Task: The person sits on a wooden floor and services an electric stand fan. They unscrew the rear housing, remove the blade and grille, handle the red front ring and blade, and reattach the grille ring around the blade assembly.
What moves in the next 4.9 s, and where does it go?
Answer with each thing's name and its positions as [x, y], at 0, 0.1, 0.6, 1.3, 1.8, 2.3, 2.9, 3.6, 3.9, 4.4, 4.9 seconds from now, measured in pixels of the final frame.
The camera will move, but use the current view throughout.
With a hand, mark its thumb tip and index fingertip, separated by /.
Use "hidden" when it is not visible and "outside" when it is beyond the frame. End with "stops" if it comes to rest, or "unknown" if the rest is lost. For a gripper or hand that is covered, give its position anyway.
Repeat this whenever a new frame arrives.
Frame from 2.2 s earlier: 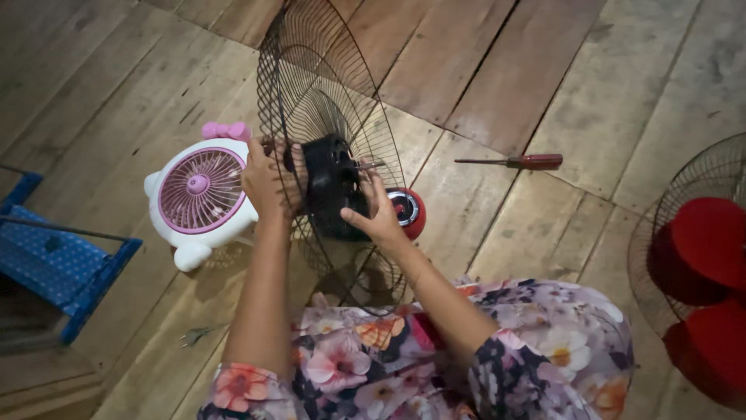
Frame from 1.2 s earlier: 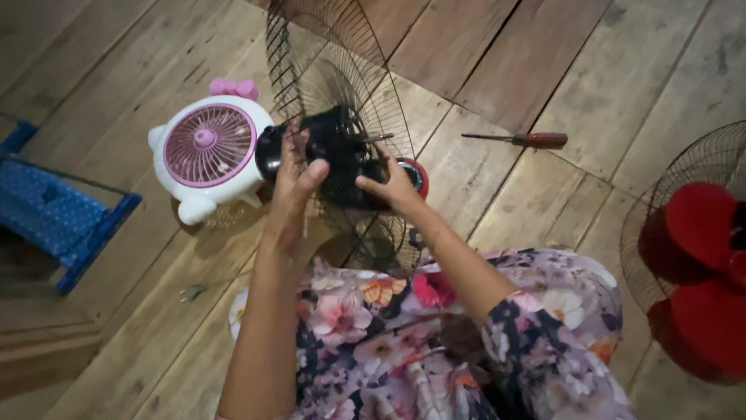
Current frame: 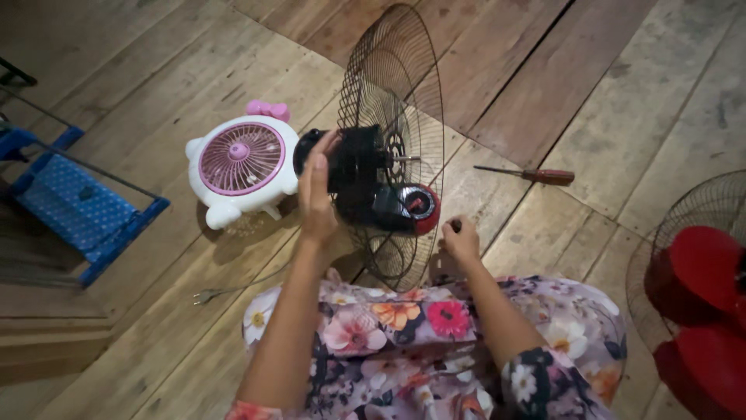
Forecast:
black wire rear grille: [390, 152] [391, 153] [382, 161] [363, 169] [366, 170] [378, 169] [385, 168] [390, 169] [393, 169] stops
black fan motor with red base: [350, 166] [352, 166] [349, 175] [344, 183] [349, 183] [352, 179] [354, 180] [359, 178] stops
black plastic locking nut: [456, 225] [458, 218] [422, 209] [376, 171] [380, 177] [427, 183] [391, 164] [388, 163] [391, 163] [385, 160] [390, 163]
left hand: [328, 157]/[332, 135] [328, 144]/[326, 128] [311, 147]/[306, 144] [306, 156]/[303, 153] [306, 159]/[304, 151] [310, 152]/[311, 153] [316, 153]/[315, 155] [319, 153]/[318, 154] stops
right hand: [441, 218]/[446, 217] [442, 209]/[445, 210] [405, 209]/[420, 185] [370, 198]/[381, 158] [370, 204]/[396, 159] [424, 201]/[434, 167] [395, 185]/[397, 164] [400, 185]/[399, 150] [397, 160]/[410, 157] [388, 169]/[397, 140] [396, 173]/[402, 158]

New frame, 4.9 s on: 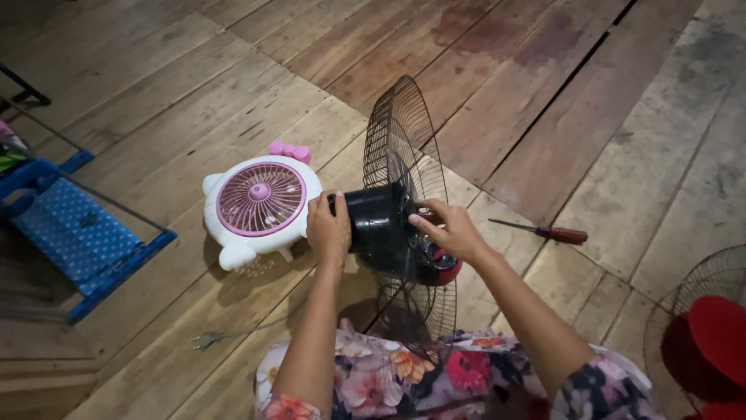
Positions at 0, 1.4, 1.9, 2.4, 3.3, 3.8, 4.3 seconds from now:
black wire rear grille: [410, 217] [385, 217] [389, 215] [385, 218] [384, 221] [385, 218] [371, 226]
black fan motor with red base: [375, 219] [366, 224] [374, 229] [373, 229] [362, 226] [359, 224] [351, 230]
black plastic locking nut: [411, 213] [392, 210] [394, 211] [392, 210] [392, 213] [436, 248] [400, 242]
left hand: [338, 193]/[335, 193] [338, 220]/[326, 167] [359, 200]/[355, 149] [338, 193]/[332, 143] [333, 175]/[332, 134] [335, 205]/[321, 189] [320, 214]/[310, 201]
right hand: [411, 220]/[416, 205] [411, 217]/[407, 210] [408, 221]/[402, 203] [413, 215]/[403, 196] [394, 228]/[396, 192] [425, 234]/[448, 208] [390, 252]/[396, 221]

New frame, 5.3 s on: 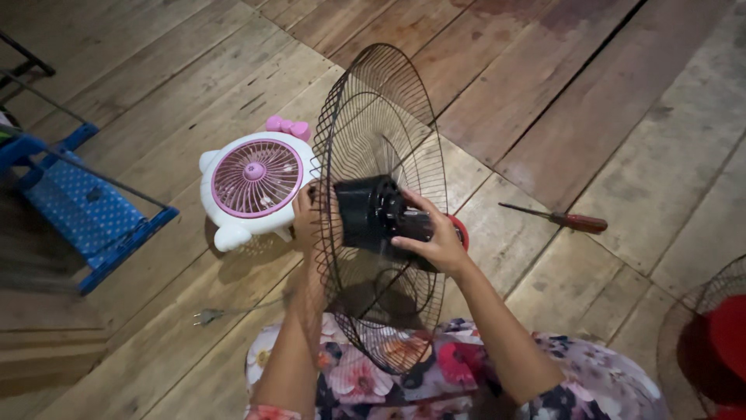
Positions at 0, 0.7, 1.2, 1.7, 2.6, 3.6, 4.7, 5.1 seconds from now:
black wire rear grille: [380, 210] [387, 211] [392, 209] [397, 207] [398, 205] [401, 207] [388, 203] [391, 200]
black fan motor with red base: [361, 216] [369, 213] [370, 212] [373, 212] [372, 211] [375, 212] [365, 206] [378, 210]
black plastic locking nut: [406, 219] [401, 207] [402, 207] [404, 205] [404, 205] [405, 204] [393, 192] [395, 188]
left hand: [331, 193]/[326, 182] [338, 189]/[326, 178] [343, 194]/[333, 179] [346, 193]/[336, 178] [347, 188]/[342, 177] [351, 188]/[346, 177] [338, 195]/[345, 166] [353, 187]/[362, 169]
right hand: [396, 243]/[405, 190] [403, 233]/[409, 181] [404, 232]/[407, 185] [403, 225]/[416, 183] [406, 232]/[418, 213] [408, 225]/[403, 186] [392, 203]/[399, 179] [393, 199]/[400, 166]

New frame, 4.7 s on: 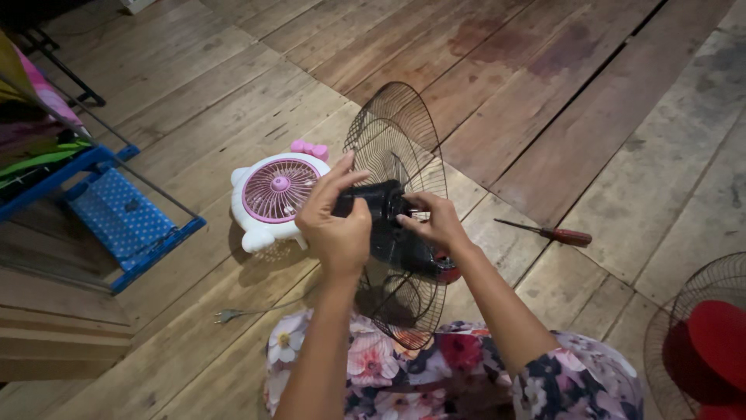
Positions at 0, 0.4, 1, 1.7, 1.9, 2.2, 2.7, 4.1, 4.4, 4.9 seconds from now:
black wire rear grille: [396, 213] [399, 210] [408, 212] [411, 217] [410, 217] [412, 210] [414, 211] [404, 207] [399, 210] [398, 210]
black fan motor with red base: [375, 216] [387, 219] [388, 218] [390, 223] [390, 223] [391, 216] [392, 216] [385, 215] stops
black plastic locking nut: [400, 209] [402, 204] [408, 207] [415, 213] [412, 213] [412, 206] [417, 200] [413, 199] stops
left hand: [355, 199]/[362, 174] [368, 193]/[377, 177] [380, 248]/[378, 189] [389, 244]/[386, 191] [390, 243]/[387, 191] [390, 239]/[382, 189] [394, 245]/[390, 181] [383, 241]/[382, 194] [382, 243]/[386, 194] [384, 243]/[386, 189]
right hand: [398, 218]/[405, 197] [400, 213]/[406, 185] [413, 220]/[414, 196] [417, 200]/[425, 217] [416, 197]/[424, 210] [418, 224]/[418, 193] [420, 220]/[419, 192] [418, 221]/[413, 187] stops

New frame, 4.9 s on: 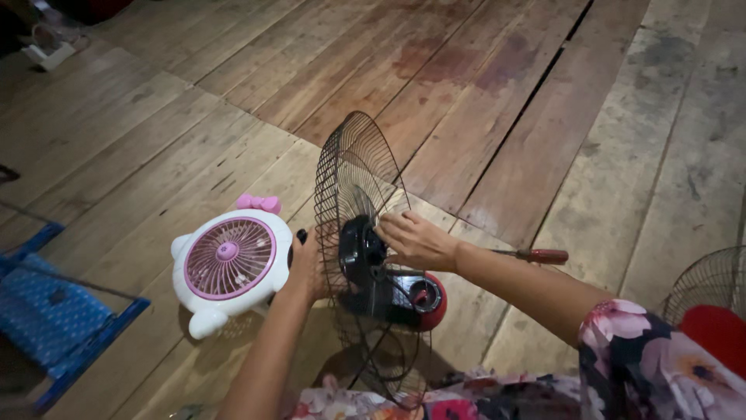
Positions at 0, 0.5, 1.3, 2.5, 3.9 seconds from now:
black wire rear grille: [367, 251] [384, 249] [387, 255] [311, 247] [353, 224]
black fan motor with red base: [352, 257] [358, 260] [360, 264] [323, 259] [328, 272]
black plastic locking nut: [375, 246] [377, 254] [386, 258] [375, 264] [375, 264]
red three-blade propeller: [716, 338] [716, 338] [716, 338] [716, 338] [401, 257]
left hand: [359, 289]/[352, 230] [364, 288]/[354, 225] [365, 290]/[357, 229] [316, 286]/[283, 239] [353, 290]/[303, 243]
right hand: [389, 262]/[379, 228] [384, 240]/[389, 236] [391, 233]/[394, 251] [592, 335]/[583, 336] [415, 286]/[419, 280]

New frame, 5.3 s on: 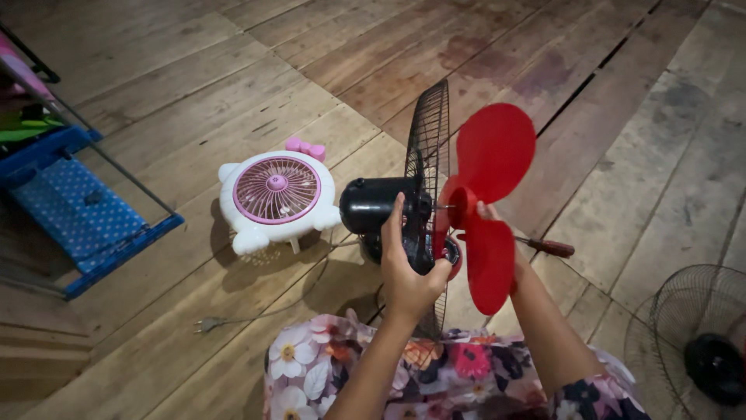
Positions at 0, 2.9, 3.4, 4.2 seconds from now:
black wire rear grille: [429, 208] [365, 182] [365, 182] [402, 199]
red three-blade propeller: [469, 208] [422, 196] [422, 196] [426, 207]
thin red grille ring: hidden [674, 334] [639, 306] [639, 306]
small black blade cap: [713, 363] [713, 363] [672, 350] [457, 198]
left hand: [438, 257]/[399, 192] [321, 231]/[311, 191] [357, 234]/[342, 193] [419, 256]/[410, 214]
right hand: [477, 209]/[461, 194] [560, 346]/[559, 362] [606, 344]/[621, 336] [453, 196]/[436, 196]

